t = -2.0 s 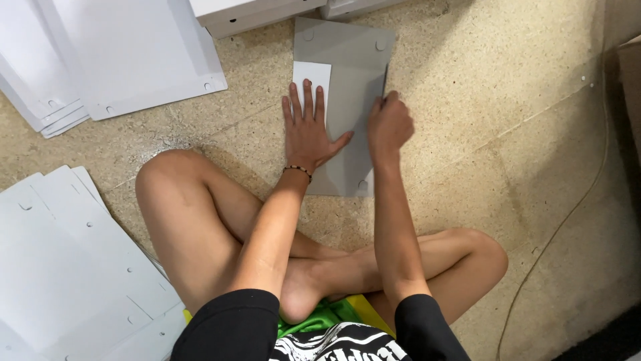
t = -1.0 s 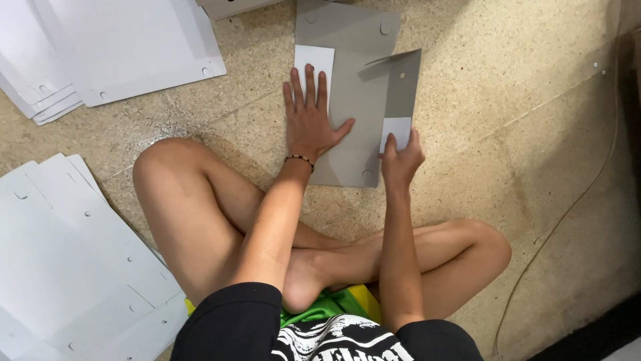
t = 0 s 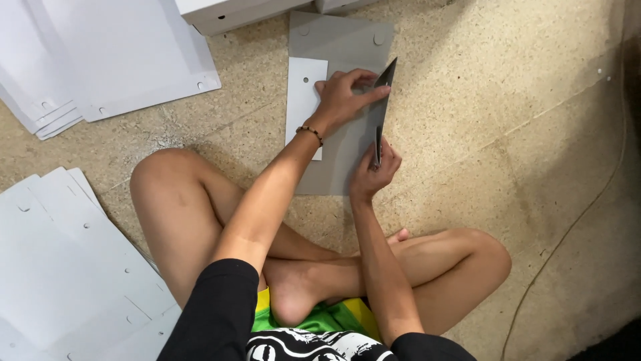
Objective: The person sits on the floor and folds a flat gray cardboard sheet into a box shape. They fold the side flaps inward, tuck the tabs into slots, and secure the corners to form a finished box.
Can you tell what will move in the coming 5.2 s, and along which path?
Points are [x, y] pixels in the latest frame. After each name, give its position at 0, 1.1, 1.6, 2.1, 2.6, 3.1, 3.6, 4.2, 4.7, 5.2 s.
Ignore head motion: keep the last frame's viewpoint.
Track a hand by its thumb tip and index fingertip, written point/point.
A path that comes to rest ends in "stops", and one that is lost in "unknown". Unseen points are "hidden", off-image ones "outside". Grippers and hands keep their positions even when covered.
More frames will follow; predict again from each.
gray cardboard box blank: [339, 108] [334, 102] [336, 98] [338, 103] [339, 107] [324, 119] [330, 134] [332, 154] stops
left hand: [389, 91]/[379, 82] [362, 100]/[382, 77] [330, 89]/[306, 49] [332, 117]/[313, 82] [332, 121]/[312, 85] [260, 118]/[246, 84] [286, 172]/[285, 171] [360, 217]/[351, 213] [379, 220]/[365, 207] [379, 213]/[363, 209]
right hand: [373, 147]/[383, 139] [352, 142]/[355, 135] [338, 134]/[366, 113] [358, 105]/[387, 83] [358, 108]/[383, 69] [370, 167]/[382, 146] [350, 225]/[354, 226] [375, 206]/[376, 207] [371, 206]/[369, 206] [374, 204]/[371, 205]

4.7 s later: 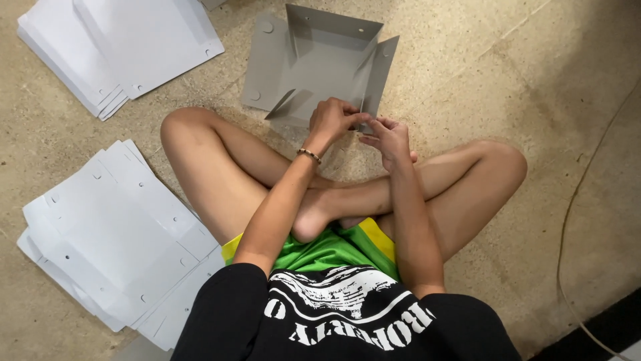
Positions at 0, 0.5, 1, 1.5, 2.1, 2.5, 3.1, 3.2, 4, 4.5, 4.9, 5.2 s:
gray cardboard box blank: [322, 72] [322, 72] [322, 74] [314, 70] [314, 74] [329, 77] [325, 87] [324, 92] [335, 73] stops
left hand: [370, 118]/[359, 115] [373, 118]/[360, 122] [374, 120]/[359, 126] [380, 117]/[369, 114] [285, 82]/[239, 63] [284, 101]/[251, 78] [290, 109]/[278, 95] [290, 109]/[279, 97] [295, 106]/[284, 99] [308, 115]/[291, 104] [302, 117]/[289, 105] [295, 119]/[286, 108]
right hand: [367, 118]/[367, 121] [370, 116]/[369, 120] [364, 118]/[364, 122] [372, 118]/[368, 120] [362, 120]/[389, 113] [202, 43]/outside unknown

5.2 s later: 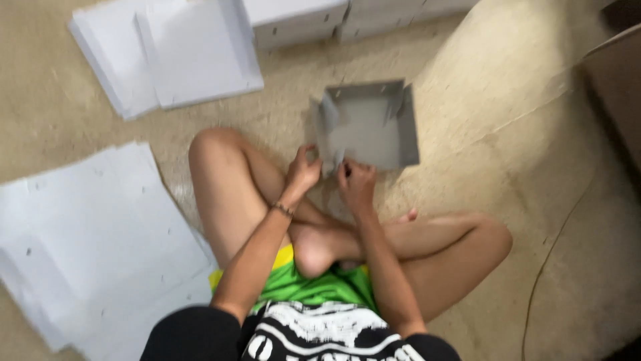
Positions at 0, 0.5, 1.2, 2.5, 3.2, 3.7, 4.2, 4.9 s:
gray cardboard box blank: [367, 126] [366, 125] [367, 125] [364, 129] [358, 126] [357, 133] [353, 154] [342, 150]
left hand: [321, 159]/[313, 147] [331, 163]/[316, 147] [332, 165]/[319, 148] [331, 158]/[320, 151] [318, 156]/[312, 142] [310, 164]/[308, 149] [320, 162]/[309, 134] [393, 138]/[404, 124]
right hand: [341, 165]/[342, 162] [340, 165]/[340, 160] [340, 167]/[339, 159] [340, 169]/[338, 162] [354, 170]/[356, 156] [395, 173]/[394, 177] [395, 159]/[404, 158] [397, 153]/[394, 149]

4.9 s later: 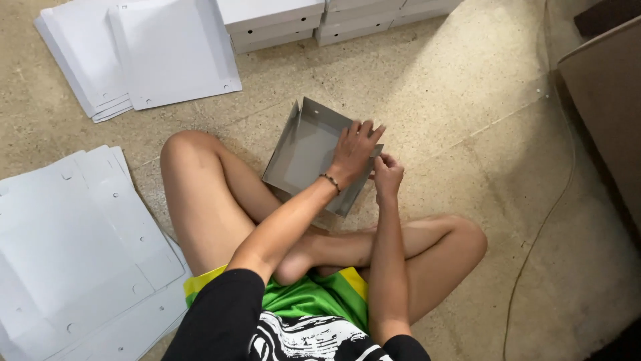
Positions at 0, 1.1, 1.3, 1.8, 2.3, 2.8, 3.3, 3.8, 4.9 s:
gray cardboard box blank: [319, 157] [320, 158] [321, 157] [320, 156] [323, 158] [323, 155] [324, 138] [323, 121] [304, 127]
left hand: [369, 145]/[379, 131] [364, 153]/[366, 142] [364, 152]/[366, 143] [367, 153]/[369, 145] [369, 156]/[372, 148] [370, 156]/[374, 148] [377, 163]/[380, 152] [342, 169]/[345, 168] [348, 185]/[344, 153]
right hand: [374, 159]/[371, 156] [372, 154]/[370, 157] [371, 154]/[369, 156] [369, 155]/[370, 159] [373, 157]/[374, 162] [373, 155]/[375, 161] [385, 155]/[380, 160] [402, 157]/[389, 167] [341, 170]/[343, 164]

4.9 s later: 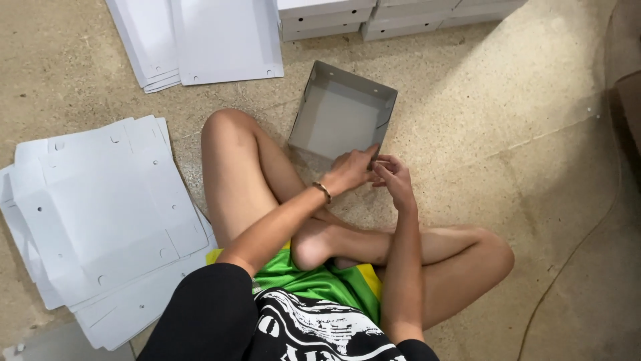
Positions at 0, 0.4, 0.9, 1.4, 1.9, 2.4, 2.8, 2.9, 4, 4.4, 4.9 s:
gray cardboard box blank: [343, 116] [341, 114] [341, 113] [352, 109] [351, 111] [358, 114] [357, 113] [357, 114] [346, 119] [367, 136] [361, 128]
left hand: [378, 179]/[378, 147] [368, 166]/[377, 152] [361, 162]/[360, 163] [361, 165]/[369, 137] [377, 167]/[379, 131] [385, 164]/[390, 140] [385, 165]/[389, 141] [385, 165]/[389, 142] [389, 174]/[383, 156] [365, 194]/[367, 187] [315, 151]/[319, 152]
right hand: [373, 164]/[375, 158] [377, 164]/[377, 158] [381, 166]/[378, 164] [379, 166]/[377, 167] [390, 159]/[386, 161] [393, 154]/[393, 160] [392, 153]/[392, 159] [392, 153]/[392, 159] [392, 154]/[383, 162] [410, 154]/[426, 155] [363, 180]/[381, 158]

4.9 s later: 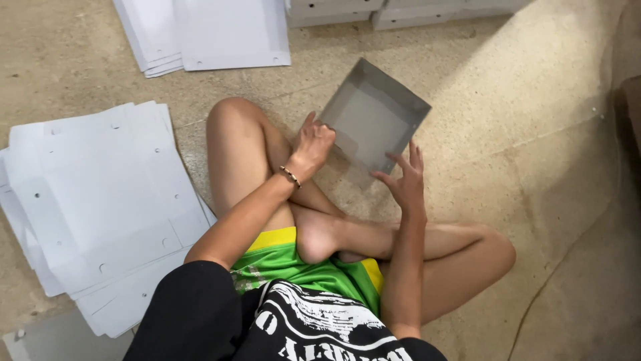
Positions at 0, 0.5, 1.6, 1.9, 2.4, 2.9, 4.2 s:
gray cardboard box blank: [373, 118] [375, 112] [392, 94] [396, 87] [378, 100] [363, 123] [365, 115]
left hand: [324, 140]/[327, 141] [333, 116]/[330, 126] [341, 108]/[348, 101] [347, 86]/[347, 67] [333, 95]/[332, 61] [316, 85]/[323, 72] [320, 85]/[324, 74]
right hand: [372, 172]/[392, 150] [366, 167]/[376, 168] [370, 150]/[379, 140] [372, 145]/[384, 137] [392, 145]/[405, 132] [402, 158]/[408, 144] [319, 164]/[319, 154]

